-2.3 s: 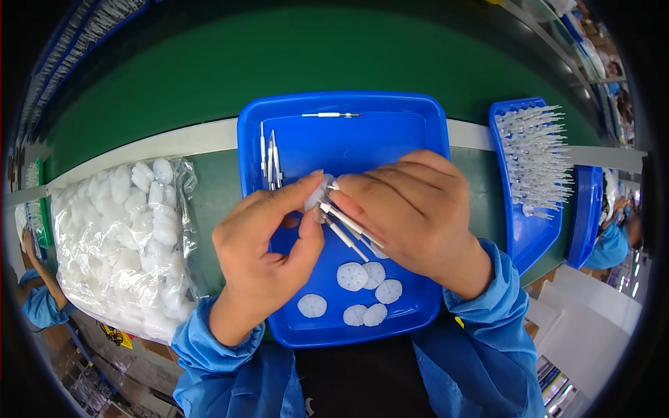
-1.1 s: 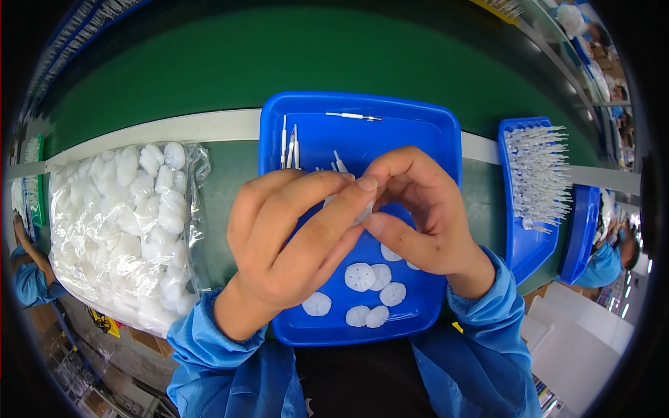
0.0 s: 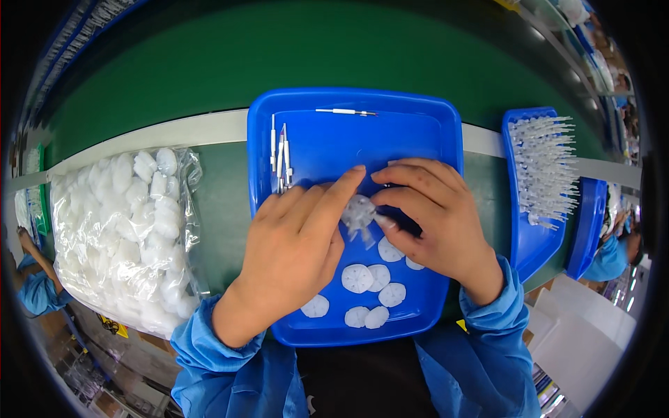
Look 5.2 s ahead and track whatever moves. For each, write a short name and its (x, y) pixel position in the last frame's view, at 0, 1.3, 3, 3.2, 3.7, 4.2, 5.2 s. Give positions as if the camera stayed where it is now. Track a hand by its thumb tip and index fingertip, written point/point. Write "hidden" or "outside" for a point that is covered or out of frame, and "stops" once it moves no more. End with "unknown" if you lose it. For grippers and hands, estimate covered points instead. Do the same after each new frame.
white plastic disc with pins: (359, 212) (354, 226) hidden hidden hidden hidden hidden
white perforated plastic disc: (315, 306) (315, 306) (315, 306) (315, 306) (324, 319) (303, 165) (327, 167)
white pin with metal tip: hidden hidden hidden hidden (342, 149) (399, 174) (355, 172)
left hand: (319, 228)/(355, 173) (314, 225)/(325, 213) (320, 266)/(329, 262) (298, 279)/(306, 272) (316, 312)/(325, 298) (303, 197)/(290, 153) (314, 183)/(321, 143)
right hand: (390, 217)/(385, 203) (375, 230)/(378, 221) (432, 246)/(432, 240) (312, 177)/(296, 167) (376, 150)/(367, 143) (396, 185)/(385, 161) (357, 187)/(360, 168)

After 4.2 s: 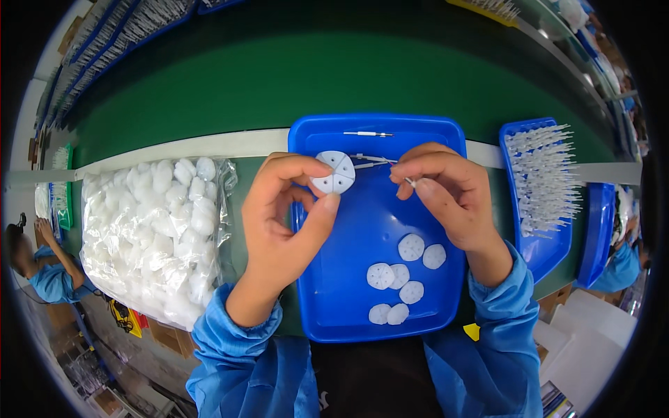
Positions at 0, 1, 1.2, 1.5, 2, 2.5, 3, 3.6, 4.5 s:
white perforated plastic disc: (332, 172) (352, 174) (351, 179) (356, 187) (369, 203) (374, 205) (350, 195) (348, 187) (341, 179)
white pin with metal tip: (409, 181) (373, 181) (374, 185) (375, 181) (374, 194) (373, 207) (372, 220) (370, 226) (369, 205)
white pin with metal tip: (367, 134) (367, 134) (367, 134) (367, 134) (367, 134) (367, 134) (356, 133) (376, 198) (374, 190)
left hand: (331, 199)/(322, 163) (340, 189)/(347, 156) (346, 193)/(353, 163) (343, 203)/(356, 170) (351, 211)/(347, 215) (359, 216)/(354, 226) (343, 202)/(341, 195) (347, 200)/(346, 168) (337, 192)/(336, 159)
right hand: (407, 190)/(397, 170) (376, 193)/(377, 177) (372, 197)/(378, 184) (377, 194)/(385, 181) (386, 209)/(383, 179) (379, 221)/(377, 194) (379, 153)/(377, 141) (384, 200)/(383, 188) (382, 204)/(374, 185)

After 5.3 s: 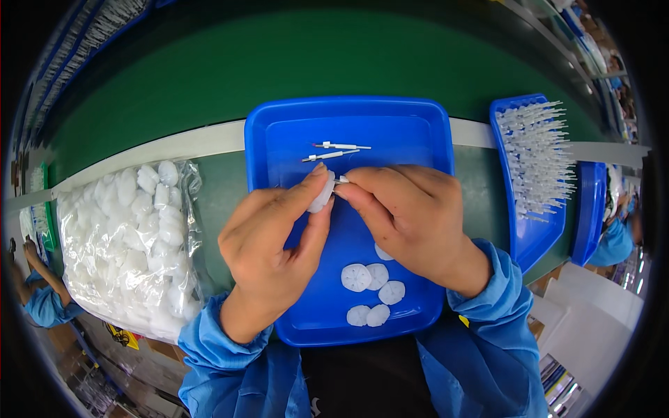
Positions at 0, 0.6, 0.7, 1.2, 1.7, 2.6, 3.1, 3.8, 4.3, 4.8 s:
white perforated plastic disc: (321, 192) (332, 193) (336, 201) (340, 197) (351, 199) (306, 183) (306, 181) (320, 190) (330, 190) (344, 203)
white pin with metal tip: (344, 180) hidden hidden hidden hidden (335, 219) (337, 207) (342, 224) hidden hidden
white pin with metal tip: (343, 146) (343, 146) (343, 146) (343, 146) (343, 146) (356, 199) (349, 187) (341, 180) hidden hidden
left hand: (320, 203)/(320, 172) (335, 214)/(331, 176) (337, 216)/(336, 181) (338, 215)/(335, 170) (340, 215)/(348, 172) (307, 194)/(303, 152) (303, 196)/(308, 157) (318, 207)/(320, 168) (334, 215)/(320, 163) (342, 225)/(344, 176)
right hand: (345, 192)/(352, 181) (359, 199)/(350, 164) (357, 203)/(347, 170) (364, 206)/(357, 180) (364, 208)/(366, 184) (359, 198)/(355, 184) (357, 201)/(351, 182) (344, 191)/(355, 182) (359, 191)/(351, 162) (364, 197)/(357, 174)

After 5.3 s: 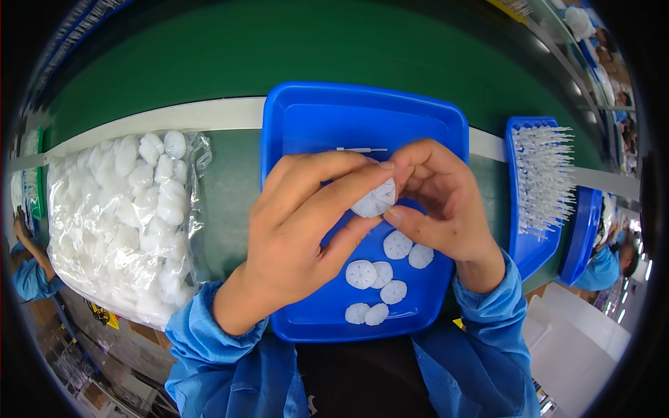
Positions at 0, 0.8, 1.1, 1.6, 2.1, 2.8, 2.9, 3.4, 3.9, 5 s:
white perforated plastic disc: (373, 195) (333, 168) (326, 158) (346, 168) (339, 183) (354, 192) (358, 193) (360, 192) (245, 139) (336, 166)
white pin with metal tip: (361, 149) (374, 179) (368, 177) (367, 174) (355, 176) hidden hidden hidden hidden (363, 202)
white pin with metal tip: (288, 204) (288, 204) (288, 204) hidden hidden hidden hidden hidden hidden (378, 175)
left hand: (365, 215)/(376, 165) (321, 178)/(340, 136) (315, 175)/(328, 138) (332, 182)/(348, 147) (335, 196)/(343, 162) (354, 211)/(363, 168) (357, 212)/(369, 169) (358, 209)/(368, 161) (205, 139)/(230, 92) (322, 183)/(348, 146)
right hand: (388, 213)/(391, 175) (382, 190)/(380, 171) (377, 191)/(373, 173) (368, 184)/(374, 175) (361, 188)/(371, 179) (373, 201)/(371, 165) (377, 201)/(374, 167) (381, 201)/(384, 172) (317, 208)/(313, 202) (383, 186)/(382, 170)

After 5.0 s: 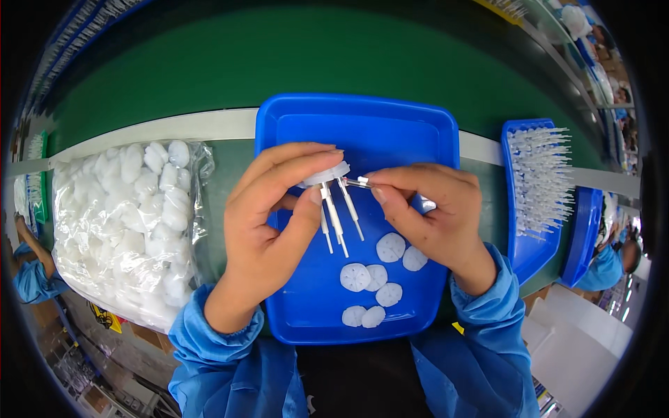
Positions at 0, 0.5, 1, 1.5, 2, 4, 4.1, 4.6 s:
white perforated plastic disc: (325, 175) (341, 180) (342, 182) (339, 186) (336, 192) (368, 203) (365, 214) (368, 227)
white pin with metal tip: (351, 209) (366, 213) (362, 216) hidden hidden hidden hidden hidden
left hand: (313, 191)/(336, 155) (325, 199)/(343, 165) (328, 197)/(344, 164) (331, 204)/(341, 167) (341, 207)/(337, 165) (331, 226)/(355, 147) (332, 228)/(366, 178) (345, 230)/(350, 222)
right hand: (372, 193)/(371, 178) (365, 188)/(377, 181) (361, 192)/(373, 187) (368, 202)/(372, 183) (361, 207)/(365, 185) (393, 215)/(389, 206) (392, 222)/(387, 210) (387, 229)/(382, 219)

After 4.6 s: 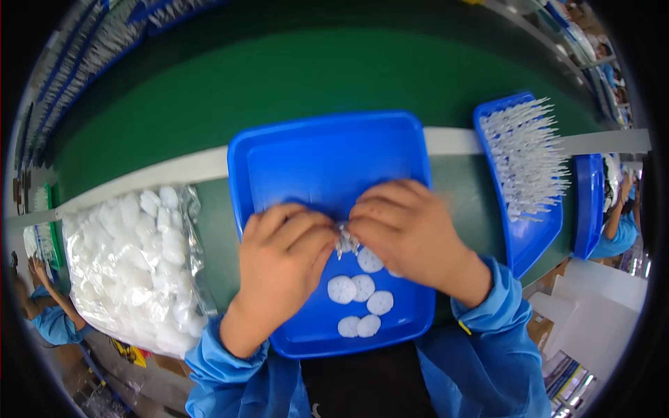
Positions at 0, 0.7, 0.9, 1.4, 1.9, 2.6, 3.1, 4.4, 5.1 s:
white perforated plastic disc: (345, 239) (493, 245) (539, 213) (553, 199) hidden hidden hidden hidden hidden
left hand: (327, 245)/(329, 237) (286, 265)/(290, 258) (287, 261)/(292, 256) (318, 293)/(330, 266) (354, 341)/(331, 272) (342, 336)/(337, 278) (334, 319)/(326, 274) (330, 339)/(317, 319) (340, 328)/(342, 293)
right hand: (367, 238)/(359, 229) (495, 255)/(503, 247) (540, 224)/(542, 220) (546, 224)/(546, 229) (349, 296)/(351, 255) (354, 336)/(340, 303) (350, 325)/(341, 296) (358, 342)/(362, 316) (343, 335)/(356, 318)

